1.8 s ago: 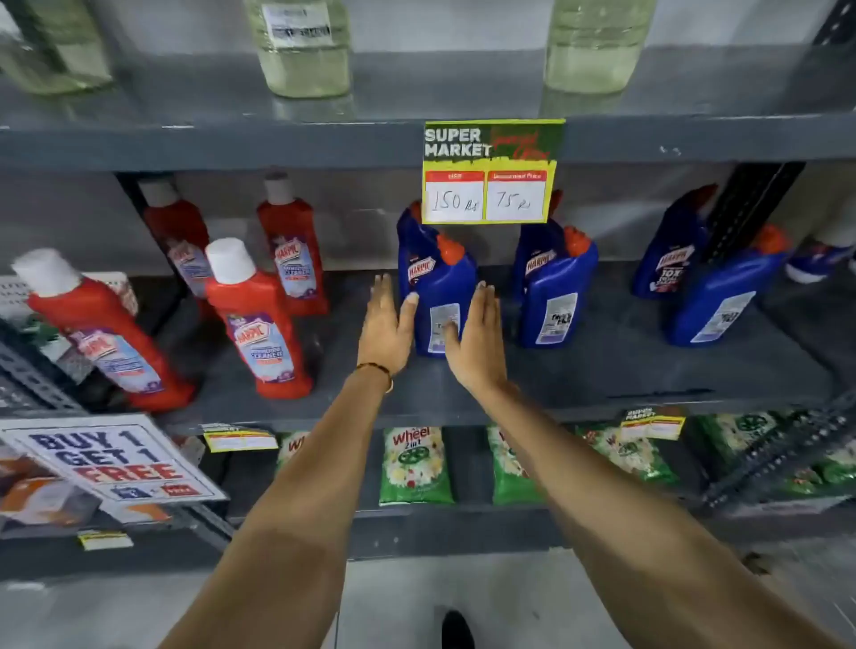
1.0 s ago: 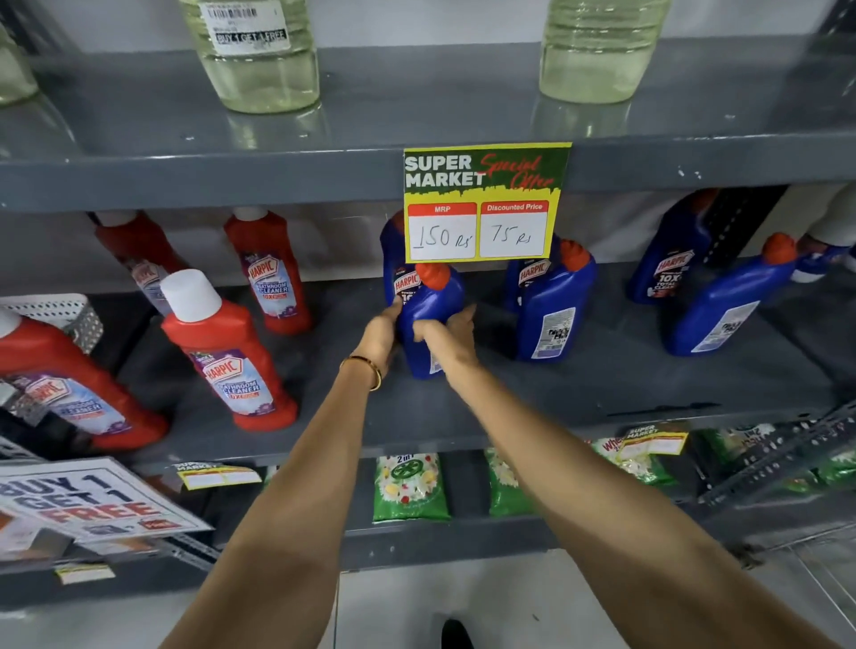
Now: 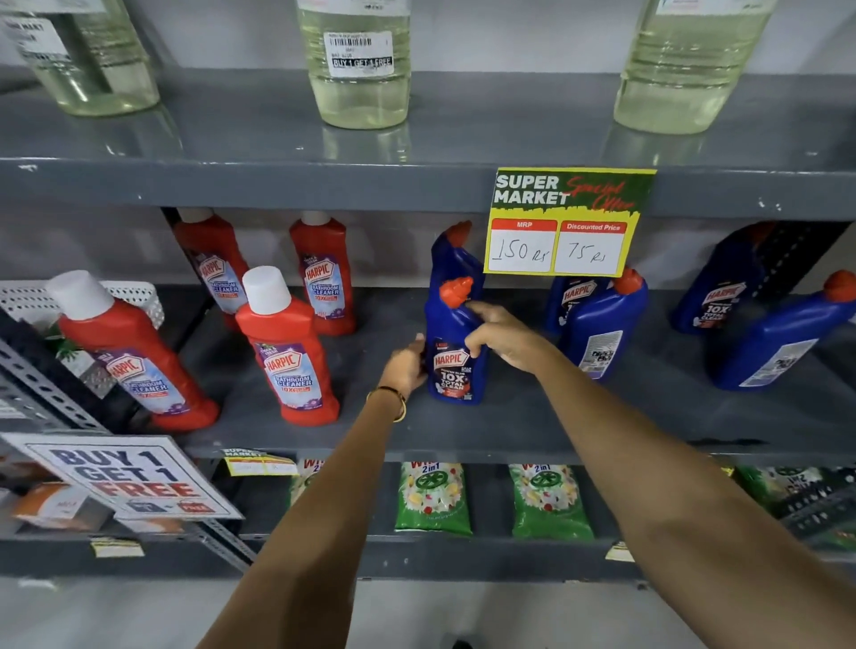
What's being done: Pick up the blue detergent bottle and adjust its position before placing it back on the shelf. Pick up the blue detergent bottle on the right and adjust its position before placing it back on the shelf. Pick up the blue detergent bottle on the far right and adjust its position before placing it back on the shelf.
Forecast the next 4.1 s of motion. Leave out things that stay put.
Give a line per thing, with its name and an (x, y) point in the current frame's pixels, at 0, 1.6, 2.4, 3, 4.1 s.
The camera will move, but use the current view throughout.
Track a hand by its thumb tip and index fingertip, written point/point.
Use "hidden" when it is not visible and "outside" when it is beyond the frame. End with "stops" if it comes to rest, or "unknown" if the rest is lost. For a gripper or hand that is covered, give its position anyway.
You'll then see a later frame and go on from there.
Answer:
left hand: (423, 335)/(437, 350) (562, 292)/(595, 316) (554, 307)/(578, 338) (567, 319)/(571, 336) (760, 287)/(777, 305)
right hand: (469, 355)/(445, 324) (596, 343)/(607, 335) (614, 342)/(604, 313) (627, 347)/(606, 309) (772, 339)/(780, 349)

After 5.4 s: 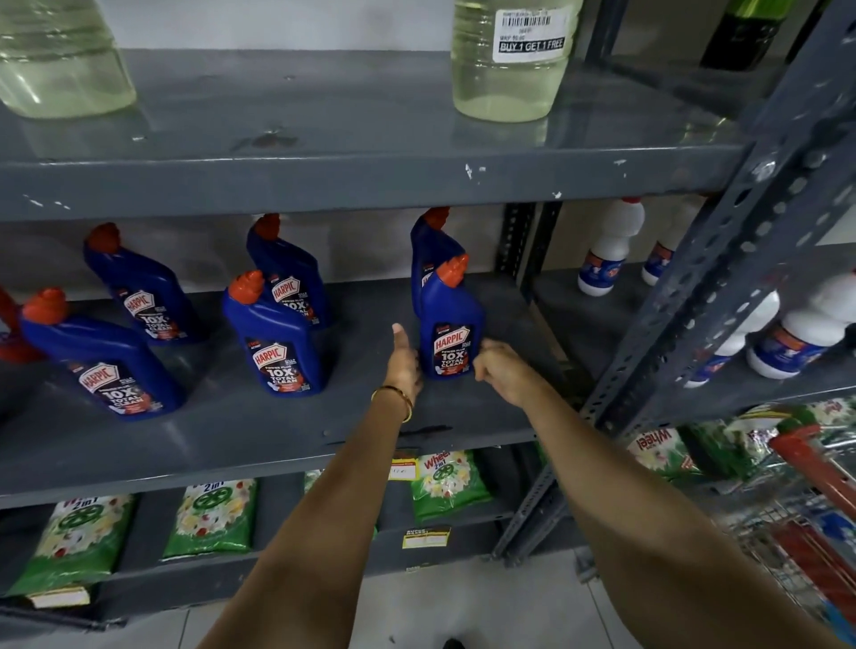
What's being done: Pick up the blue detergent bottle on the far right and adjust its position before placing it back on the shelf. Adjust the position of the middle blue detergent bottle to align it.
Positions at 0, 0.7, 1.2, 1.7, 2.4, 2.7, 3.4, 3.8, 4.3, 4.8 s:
blue Harpic bottle with red cap: (274, 340) (274, 340) (274, 340) (274, 340) (274, 340) (274, 340) (274, 340) (274, 340) (278, 345) (277, 360)
blue Harpic bottle with red cap: (451, 324) (451, 333) (456, 348) stops
left hand: (401, 323)/(429, 346) (404, 342)/(418, 361) (410, 355)/(438, 371) (411, 358)/(429, 375) (415, 357)/(434, 373) (414, 362)/(429, 374) (204, 385)/(230, 398) (221, 361)/(267, 367) (224, 369)/(269, 375) (219, 385)/(265, 398)
right hand: (479, 383)/(458, 364) (491, 407)/(465, 368) (492, 428)/(472, 379) (491, 426)/(470, 378) (490, 421)/(472, 372) (480, 401)/(482, 382) (315, 394)/(326, 395) (324, 371)/(312, 374) (306, 391)/(299, 389) (303, 410)/(299, 405)

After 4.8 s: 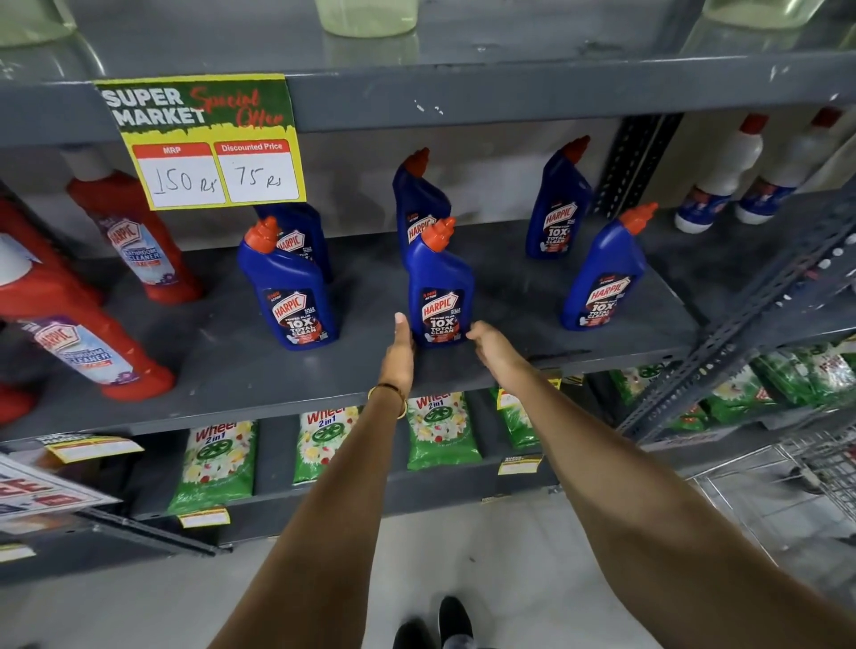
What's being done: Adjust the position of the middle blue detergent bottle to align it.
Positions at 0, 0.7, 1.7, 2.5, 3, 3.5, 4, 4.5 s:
blue Harpic bottle with red cap: (289, 292) (289, 292) (289, 292) (292, 292) (286, 307) (290, 310) stops
left hand: (402, 310)/(419, 327) (407, 313)/(417, 332) (239, 314)/(277, 321) (239, 306)/(282, 311) (231, 320)/(278, 324) (233, 320)/(276, 331) (225, 321)/(274, 345) (232, 325)/(280, 349)
right hand: (462, 336)/(449, 333) (461, 335)/(458, 336) (350, 330)/(351, 328) (333, 322)/(313, 318) (327, 338)/(306, 335) (332, 338)/(316, 340) (329, 342)/(321, 351) (323, 343)/(320, 343)

